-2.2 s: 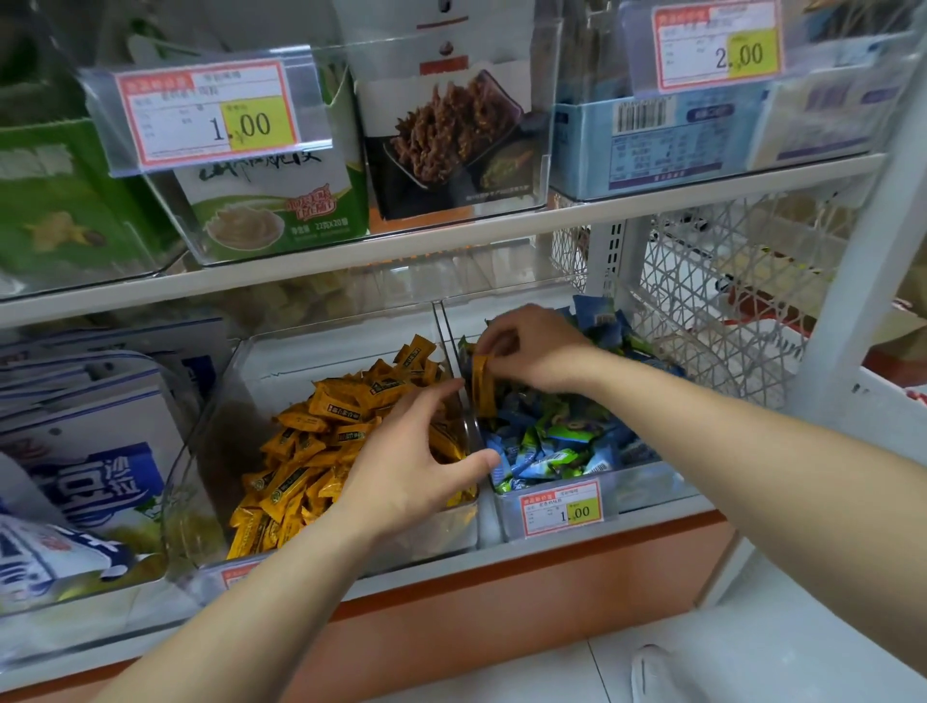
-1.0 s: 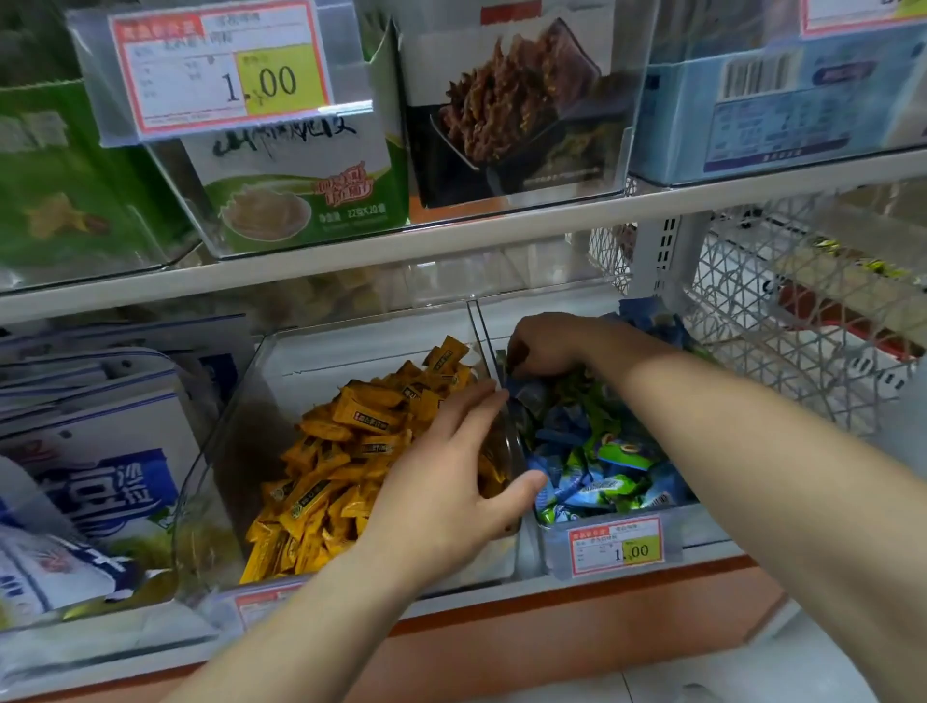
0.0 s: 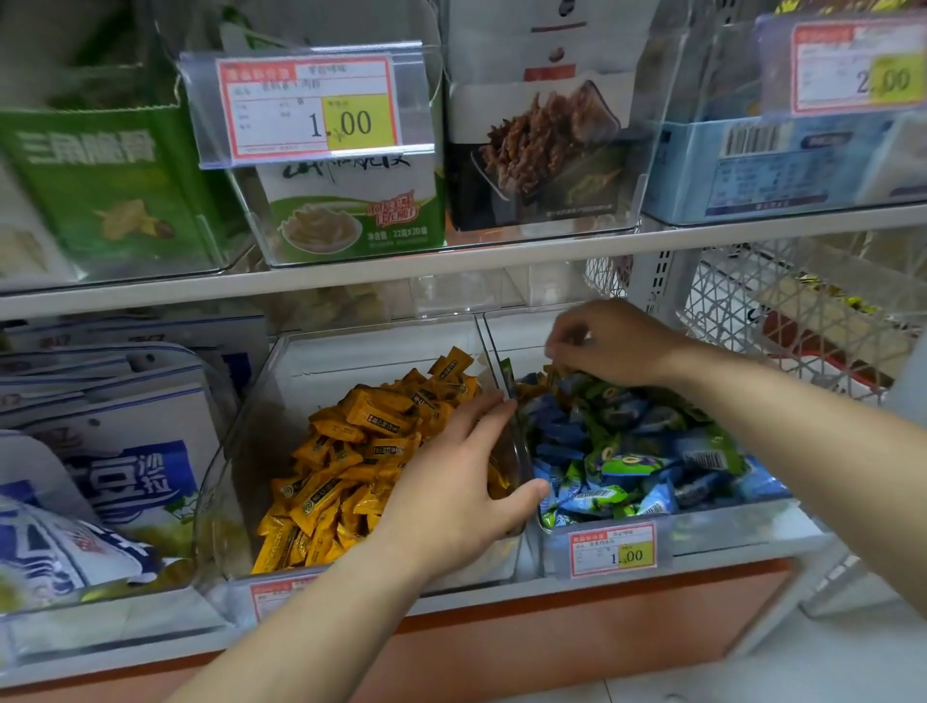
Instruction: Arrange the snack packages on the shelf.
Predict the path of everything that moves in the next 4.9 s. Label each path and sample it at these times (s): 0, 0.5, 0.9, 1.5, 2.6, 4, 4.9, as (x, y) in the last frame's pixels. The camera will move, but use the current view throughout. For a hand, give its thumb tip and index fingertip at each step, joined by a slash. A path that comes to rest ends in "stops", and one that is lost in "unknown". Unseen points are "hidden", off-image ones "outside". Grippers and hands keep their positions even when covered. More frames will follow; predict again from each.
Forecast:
bunch of orange snack packets: hidden hidden hidden (556, 344) (586, 376) (573, 348) (475, 324)
left hand: (548, 480)/(519, 387) (548, 486)/(520, 388) (550, 490)/(522, 392) (553, 484)/(523, 391) (629, 410)/(579, 352) (582, 368)/(583, 326) (476, 326)/(453, 300)
right hand: (545, 348)/(547, 360) (512, 423)/(504, 380) (506, 422)/(512, 400) (540, 365)/(537, 341) (580, 348)/(575, 357) (577, 338)/(561, 334) (488, 341)/(480, 307)

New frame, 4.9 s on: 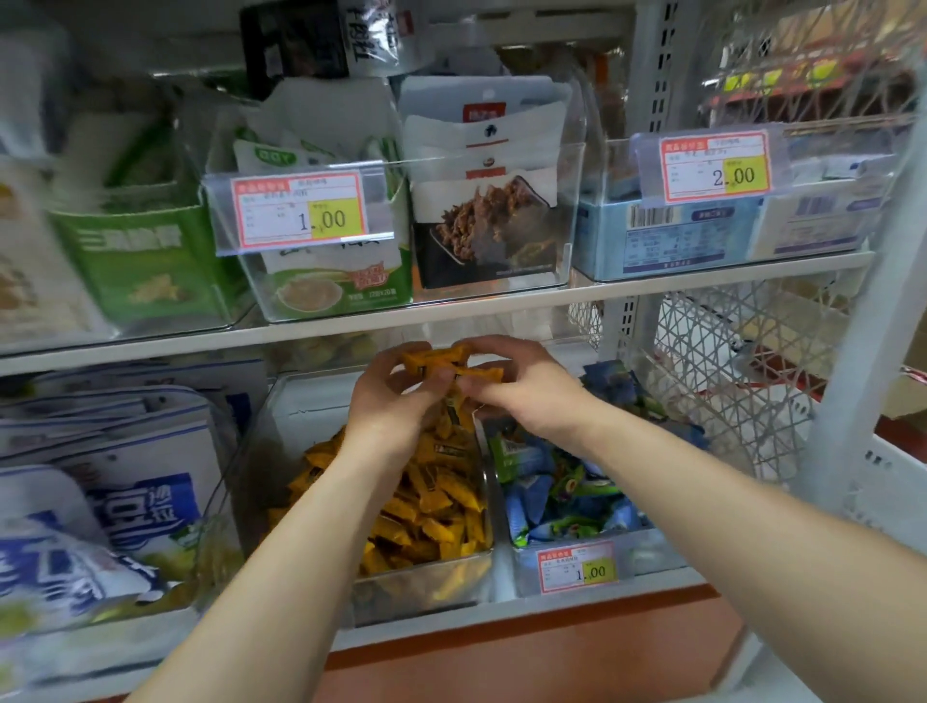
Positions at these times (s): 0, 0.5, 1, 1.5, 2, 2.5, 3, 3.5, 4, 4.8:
bunch of orange snack packets: (446, 364) (396, 423) hidden hidden hidden hidden hidden hidden hidden hidden
bunch of orange snack packets: hidden hidden (555, 400) (555, 400) (561, 393) (567, 386) (530, 373) (405, 389) hidden hidden
bunch of orange snack packets: hidden hidden hidden hidden hidden hidden hidden hidden (506, 411) (537, 366)
left hand: (447, 366)/(427, 343) (407, 428)/(396, 391) (421, 443)/(415, 409) (567, 383)/(556, 364) (592, 385)/(570, 405) (600, 403)/(570, 407) (564, 378)/(541, 362) (437, 404)/(411, 364) (519, 477)/(492, 417) (511, 459)/(477, 404)
right hand: (457, 379)/(451, 349) (452, 408)/(456, 383) (535, 464)/(537, 424) (589, 474)/(581, 413) (589, 471)/(581, 418) (591, 470)/(581, 419) (585, 470)/(583, 416) (541, 421)/(536, 411) (503, 432)/(494, 417) (540, 371)/(540, 351)

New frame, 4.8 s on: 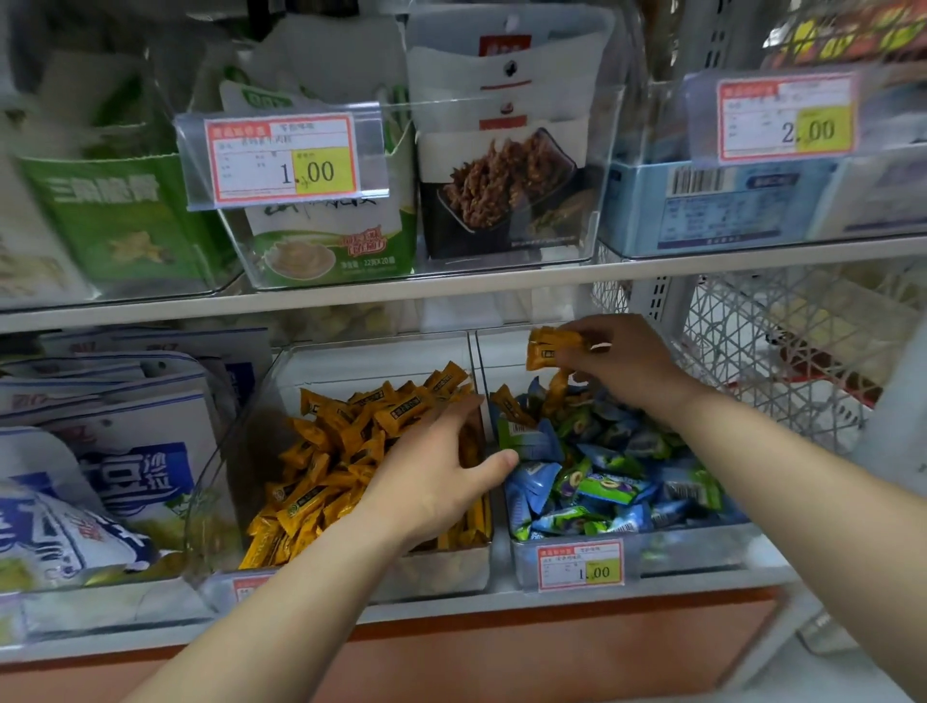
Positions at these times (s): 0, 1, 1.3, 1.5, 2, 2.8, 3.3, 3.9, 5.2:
bunch of orange snack packets: (553, 349) (505, 396) (514, 389) (521, 367) (503, 366) (460, 366) hidden hidden hidden
left hand: (517, 449)/(486, 388) (503, 442)/(478, 410) (498, 451)/(478, 425) (486, 446)/(464, 413) (472, 444)/(464, 417) (475, 367)/(464, 330) (531, 458)/(491, 390) (520, 459)/(483, 378) (573, 413)/(505, 329)
right hand: (556, 355)/(557, 334) (513, 423)/(500, 414) (515, 379)/(512, 379) (513, 350)/(516, 348) (495, 410)/(489, 395) (484, 345)/(473, 340) (520, 403)/(539, 378) (527, 432)/(534, 407) (503, 359)/(503, 376)

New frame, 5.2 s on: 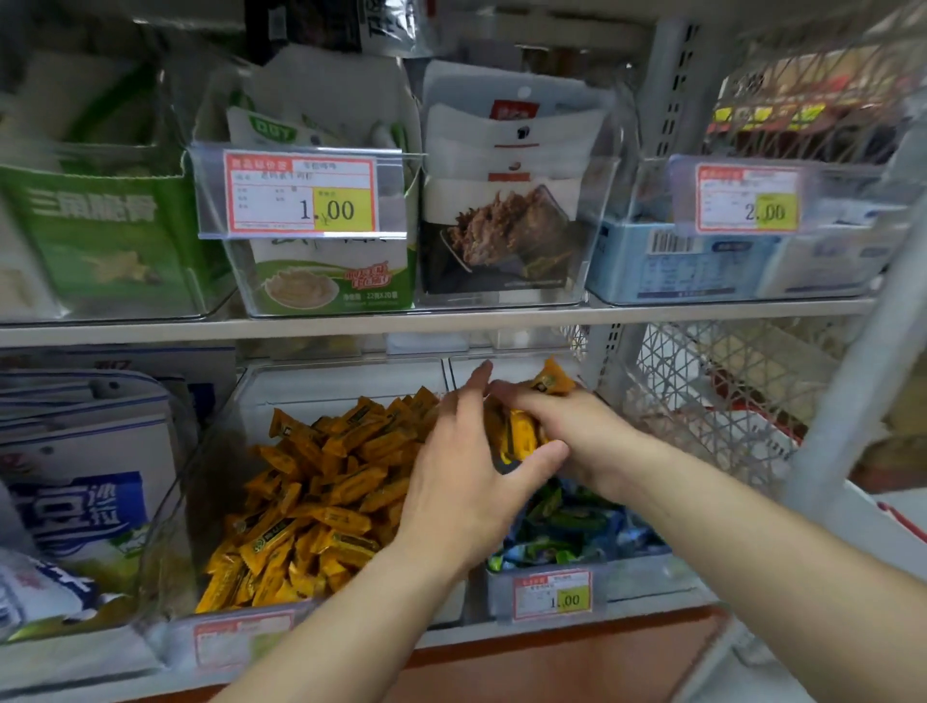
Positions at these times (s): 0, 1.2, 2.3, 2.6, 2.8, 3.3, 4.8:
bunch of orange snack packets: (524, 420) (389, 437) hidden hidden hidden hidden hidden
small orange snack packet: hidden hidden hidden (511, 398) (492, 414) (428, 414) hidden
left hand: (559, 446)/(491, 361) (405, 442)/(403, 411) (495, 488)/(474, 439) (489, 460)/(462, 403) (501, 427)/(493, 389) (444, 414)/(432, 385) (611, 418)/(608, 412)
right hand: (488, 390)/(485, 406) (447, 441)/(440, 430) (502, 439)/(503, 419) (509, 398)/(513, 370) (509, 423)/(507, 383) (597, 466)/(606, 426) (693, 424)/(684, 400)

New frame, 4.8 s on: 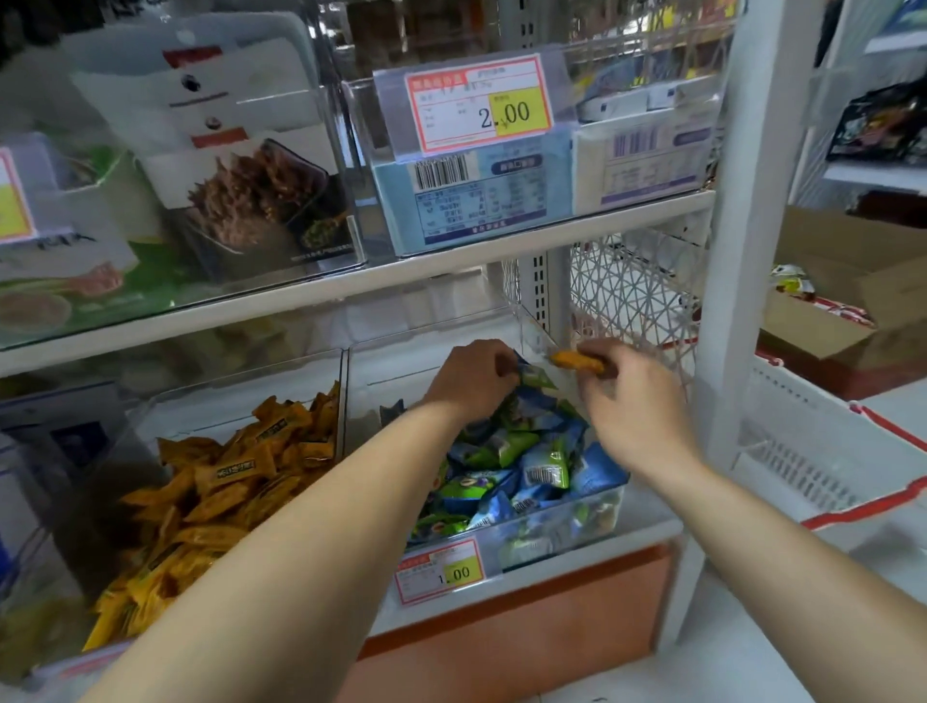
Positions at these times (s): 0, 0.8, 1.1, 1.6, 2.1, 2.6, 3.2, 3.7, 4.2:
small orange snack packet: (578, 361) (571, 366) (575, 360) (593, 341) (599, 375) (599, 377) (598, 378) (601, 378) (581, 346)
small orange snack packet: hidden (496, 387) (489, 366) (571, 350) (591, 379) (590, 379) (590, 381) (592, 381) (571, 348)
small orange snack packet: hidden hidden hidden hidden hidden (523, 391) (549, 404) (539, 387) (480, 340)
left hand: (517, 376)/(516, 370) (513, 402)/(511, 387) (477, 358)/(484, 354) (558, 367)/(555, 351) (545, 413)/(525, 404) (526, 365)/(530, 358) (563, 419)/(539, 393) (553, 404)/(544, 399) (489, 335)/(496, 344)
right hand: (582, 366)/(573, 343) (574, 375)/(569, 346) (577, 369)/(574, 338) (563, 333)/(564, 316) (561, 377)/(579, 349) (577, 382)/(579, 351) (578, 382)/(578, 357) (579, 379)/(577, 357) (562, 361)/(555, 319)

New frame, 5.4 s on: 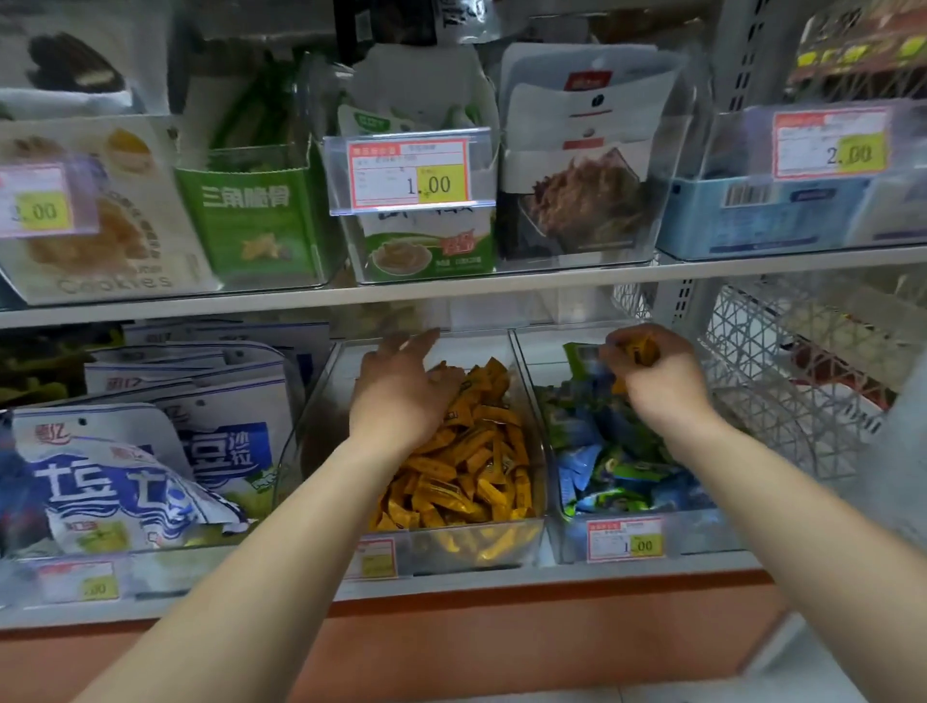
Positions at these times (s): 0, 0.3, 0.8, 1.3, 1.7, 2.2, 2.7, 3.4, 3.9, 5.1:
small orange snack packet: (640, 351) (617, 354) (475, 378) hidden hidden hidden hidden hidden hidden hidden
small orange snack packet: (630, 357) (604, 357) (466, 385) hidden hidden hidden hidden hidden hidden hidden
small orange snack packet: hidden hidden hidden hidden hidden (642, 386) (729, 385) (724, 386) (717, 349) (754, 326)
small orange snack packet: hidden hidden hidden hidden hidden hidden hidden hidden (659, 362) (730, 346)
left hand: (459, 362)/(435, 324) (481, 422)/(469, 375) (412, 408)/(404, 388) (444, 415)/(427, 391) (588, 456)/(562, 400) (678, 473)/(666, 439) (602, 410)/(593, 392) (648, 423)/(643, 429) (656, 333)/(653, 341) (663, 366)/(670, 367)
right hand: (601, 349)/(604, 339) (584, 364)/(592, 333) (460, 394)/(456, 356) (518, 432)/(520, 387) (654, 387)/(634, 379) (642, 388)/(655, 395) (732, 391)/(728, 374) (731, 393)/(728, 374) (716, 339)/(708, 349) (736, 326)/(734, 323)

